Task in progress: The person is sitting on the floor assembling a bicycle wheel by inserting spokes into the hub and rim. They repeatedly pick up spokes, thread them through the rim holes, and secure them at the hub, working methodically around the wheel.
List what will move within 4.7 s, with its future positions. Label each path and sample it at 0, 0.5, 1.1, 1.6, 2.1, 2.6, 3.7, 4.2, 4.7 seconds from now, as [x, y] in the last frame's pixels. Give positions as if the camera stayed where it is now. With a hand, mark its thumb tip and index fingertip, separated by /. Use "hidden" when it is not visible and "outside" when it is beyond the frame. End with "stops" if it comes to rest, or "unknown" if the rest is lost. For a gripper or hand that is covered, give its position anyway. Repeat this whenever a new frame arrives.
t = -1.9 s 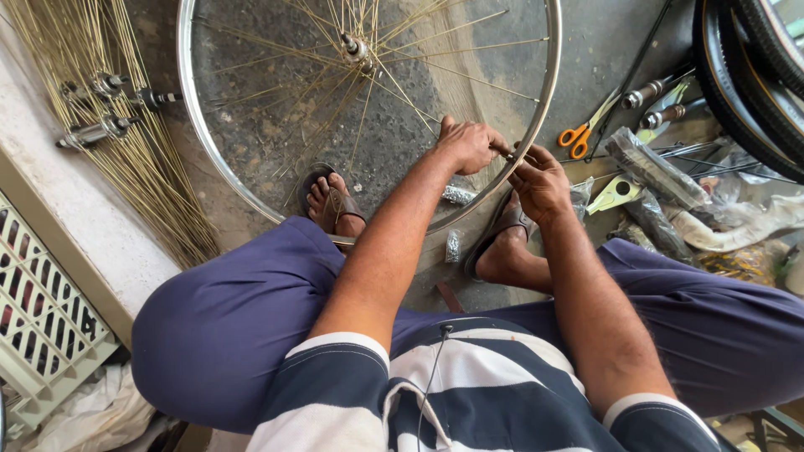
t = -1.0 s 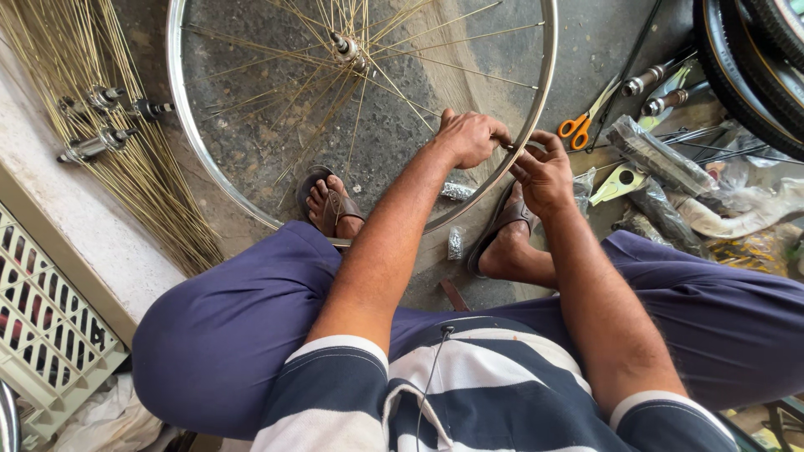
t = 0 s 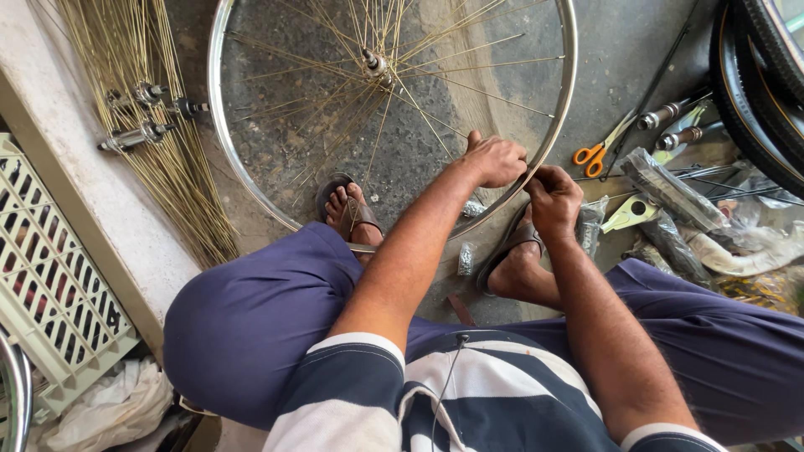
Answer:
bicycle wheel with silver rim and brass spokes: [388, 73] [387, 73] [382, 66] [373, 57] [378, 60] [391, 59] [409, 65] [382, 58] [429, 91]
left hand: [515, 164]/[515, 173] [515, 164]/[516, 170] [506, 160]/[498, 156] [505, 151]/[500, 147] [502, 152]/[497, 141] outside [213, 35]/[201, 20] [450, 106]/[450, 81] [534, 165]/[529, 158]
right hand: [529, 179]/[529, 172] [528, 180]/[529, 173] [529, 178]/[526, 166] [495, 174]/[503, 161] [497, 174]/[506, 160] [507, 175]/[524, 174] [516, 175]/[534, 172] [504, 182]/[528, 152] [504, 205]/[551, 166]

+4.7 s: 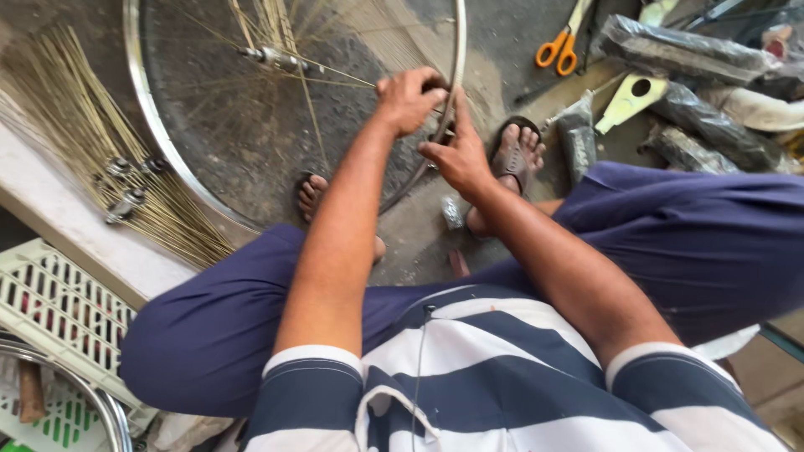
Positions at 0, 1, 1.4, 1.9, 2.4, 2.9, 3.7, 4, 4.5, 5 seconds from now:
bicycle wheel with silver rim and brass spokes: [291, 65] [294, 69] [301, 83] [309, 109] [310, 114] [304, 96] [294, 89] stops
left hand: [443, 94]/[440, 87] [448, 80]/[441, 93] [409, 72]/[387, 69] [420, 144]/[426, 149] [434, 126]/[436, 126] [438, 119]/[439, 121] [440, 105]/[445, 111] stops
right hand: [424, 150]/[461, 87] [429, 149]/[459, 81] [434, 140]/[461, 79] [451, 118]/[468, 75] [453, 174]/[453, 173] [442, 193]/[440, 191] [455, 125]/[466, 107] [450, 121]/[462, 107] stops

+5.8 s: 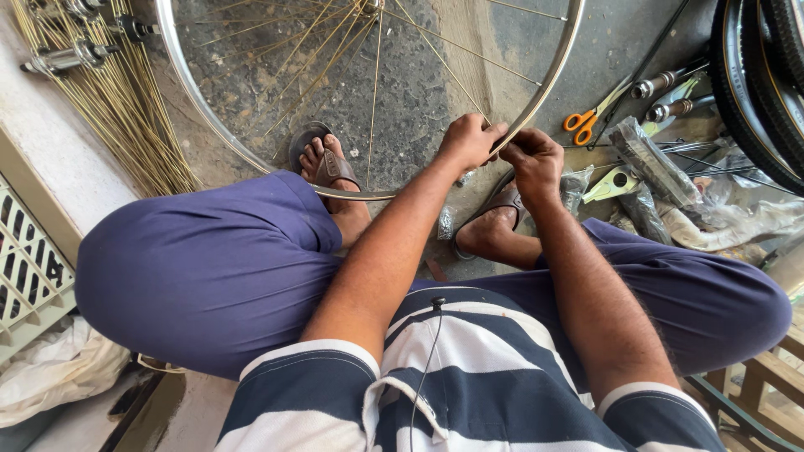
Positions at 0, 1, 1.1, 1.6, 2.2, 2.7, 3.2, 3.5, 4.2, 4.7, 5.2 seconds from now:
bicycle wheel with silver rim and brass spokes: [372, 23] [374, 18] [372, 21] [364, 16] outside outside outside outside outside [358, 12] [349, 21]
left hand: [502, 128]/[489, 136] [505, 124]/[500, 130] [505, 123]/[493, 135] [486, 138]/[487, 130] [499, 132]/[496, 126] [489, 128]/[487, 121] outside outside outside outside outside
right hand: [502, 144]/[504, 138] [501, 142]/[504, 136] [501, 142]/[505, 135] [475, 158]/[502, 135] [475, 158]/[505, 142] [466, 155]/[495, 135] [479, 135]/[509, 115] [487, 136]/[514, 126] [479, 135]/[505, 126] [475, 157]/[488, 154] [468, 167]/[474, 161]

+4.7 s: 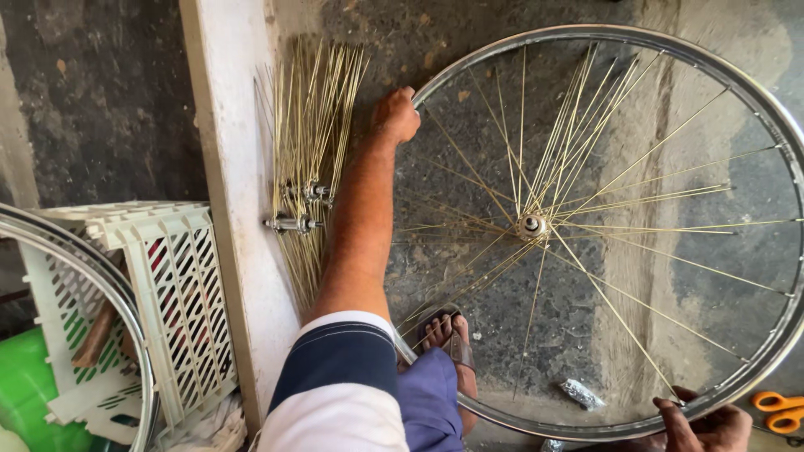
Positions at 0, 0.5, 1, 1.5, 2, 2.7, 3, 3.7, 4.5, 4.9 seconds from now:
bicycle wheel with silver rim and brass spokes: [565, 229] [554, 232] [558, 230] [551, 234] [557, 221] [575, 253] [575, 273] [582, 263] [585, 254] [577, 260]
left hand: [411, 112]/[411, 99] [421, 91]/[425, 77] [450, 55]/[456, 42] [498, 28]/[512, 18] [570, 22]/[588, 9] [673, 411]/[674, 398] [662, 420]/[671, 401] [654, 407]/[655, 389] [679, 392]/[669, 374] [725, 365]/[714, 361]
right hand: [671, 403]/[691, 403] [656, 403]/[664, 396] [652, 398]/[669, 397] [648, 404]/[671, 406] [651, 402]/[668, 389] [667, 425]/[688, 405] [681, 417]/[687, 403] [658, 413]/[677, 408] [669, 417]/[682, 405] [674, 422]/[690, 411]

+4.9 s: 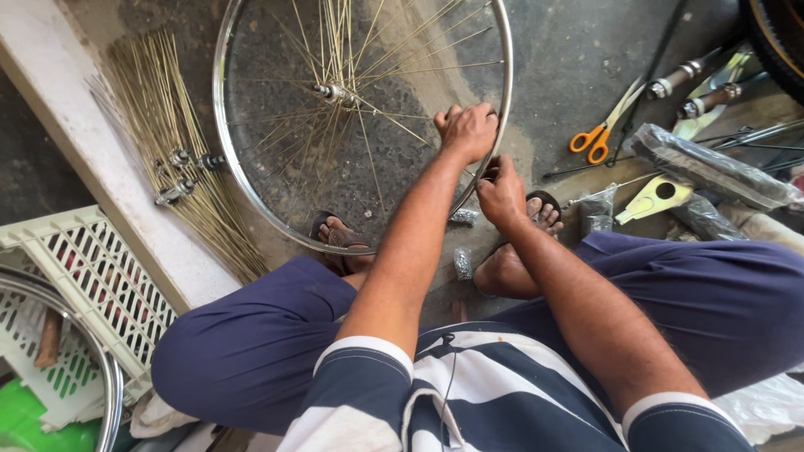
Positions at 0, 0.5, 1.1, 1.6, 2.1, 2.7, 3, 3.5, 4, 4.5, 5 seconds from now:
bicycle wheel with silver rim and brass spokes: [354, 95] [352, 92] [349, 90] [349, 86] [343, 87] [337, 108] [326, 104] [328, 100] [328, 105] [335, 112] [358, 109]
left hand: [490, 117]/[491, 122] [499, 118]/[497, 121] [384, 147]/[336, 138] [332, 165]/[328, 159] [442, 146]/[430, 144] [363, 163]/[361, 163] [420, 148]/[425, 153] [317, 129]/[326, 121] [321, 153]/[332, 149] [434, 184]/[436, 182] [474, 175]/[469, 174]
right hand: [484, 181]/[492, 167] [487, 181]/[493, 166] [493, 172]/[493, 159] [462, 166]/[475, 154] [481, 156]/[493, 146] [448, 189]/[453, 155] [432, 236]/[414, 190] [421, 241]/[412, 210] [434, 230]/[420, 197] [441, 223]/[432, 205] [484, 211]/[483, 197]

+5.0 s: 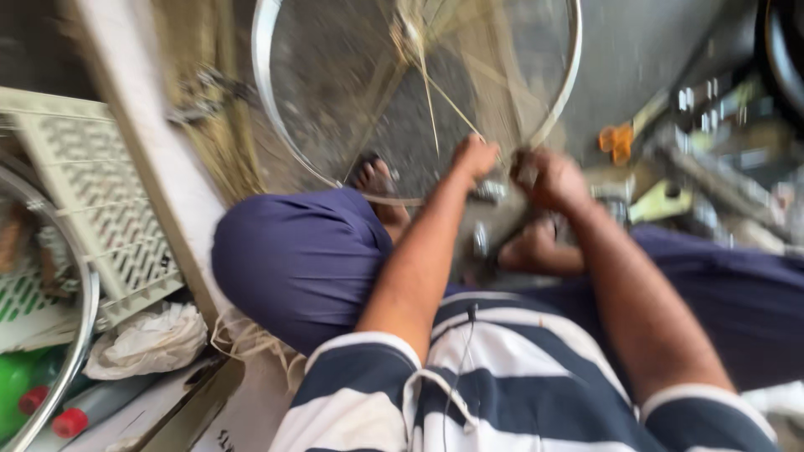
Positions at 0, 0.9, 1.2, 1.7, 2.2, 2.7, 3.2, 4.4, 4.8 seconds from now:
bicycle wheel with silver rim and brass spokes: [415, 48] [413, 92] [407, 99] [417, 89] [434, 56] stops
small clear packet of metal washers: [480, 239] [480, 239] [480, 239] [482, 225] [530, 150] [542, 155] [536, 159] [520, 151] [536, 165]
left hand: [496, 148]/[489, 148] [517, 124]/[499, 122] [505, 118]/[477, 113] [515, 145]/[484, 149] [545, 160]/[545, 139] [542, 157]/[542, 156] [535, 161]/[530, 163] [523, 140]/[523, 140] [524, 127]/[520, 125]
right hand: [516, 178]/[516, 165] [504, 203]/[506, 196] [510, 197]/[508, 185] [488, 225]/[489, 223] [548, 162]/[544, 149] [549, 164]/[552, 155] [546, 164]/[551, 161] [515, 184]/[516, 157] [529, 176]/[533, 166]

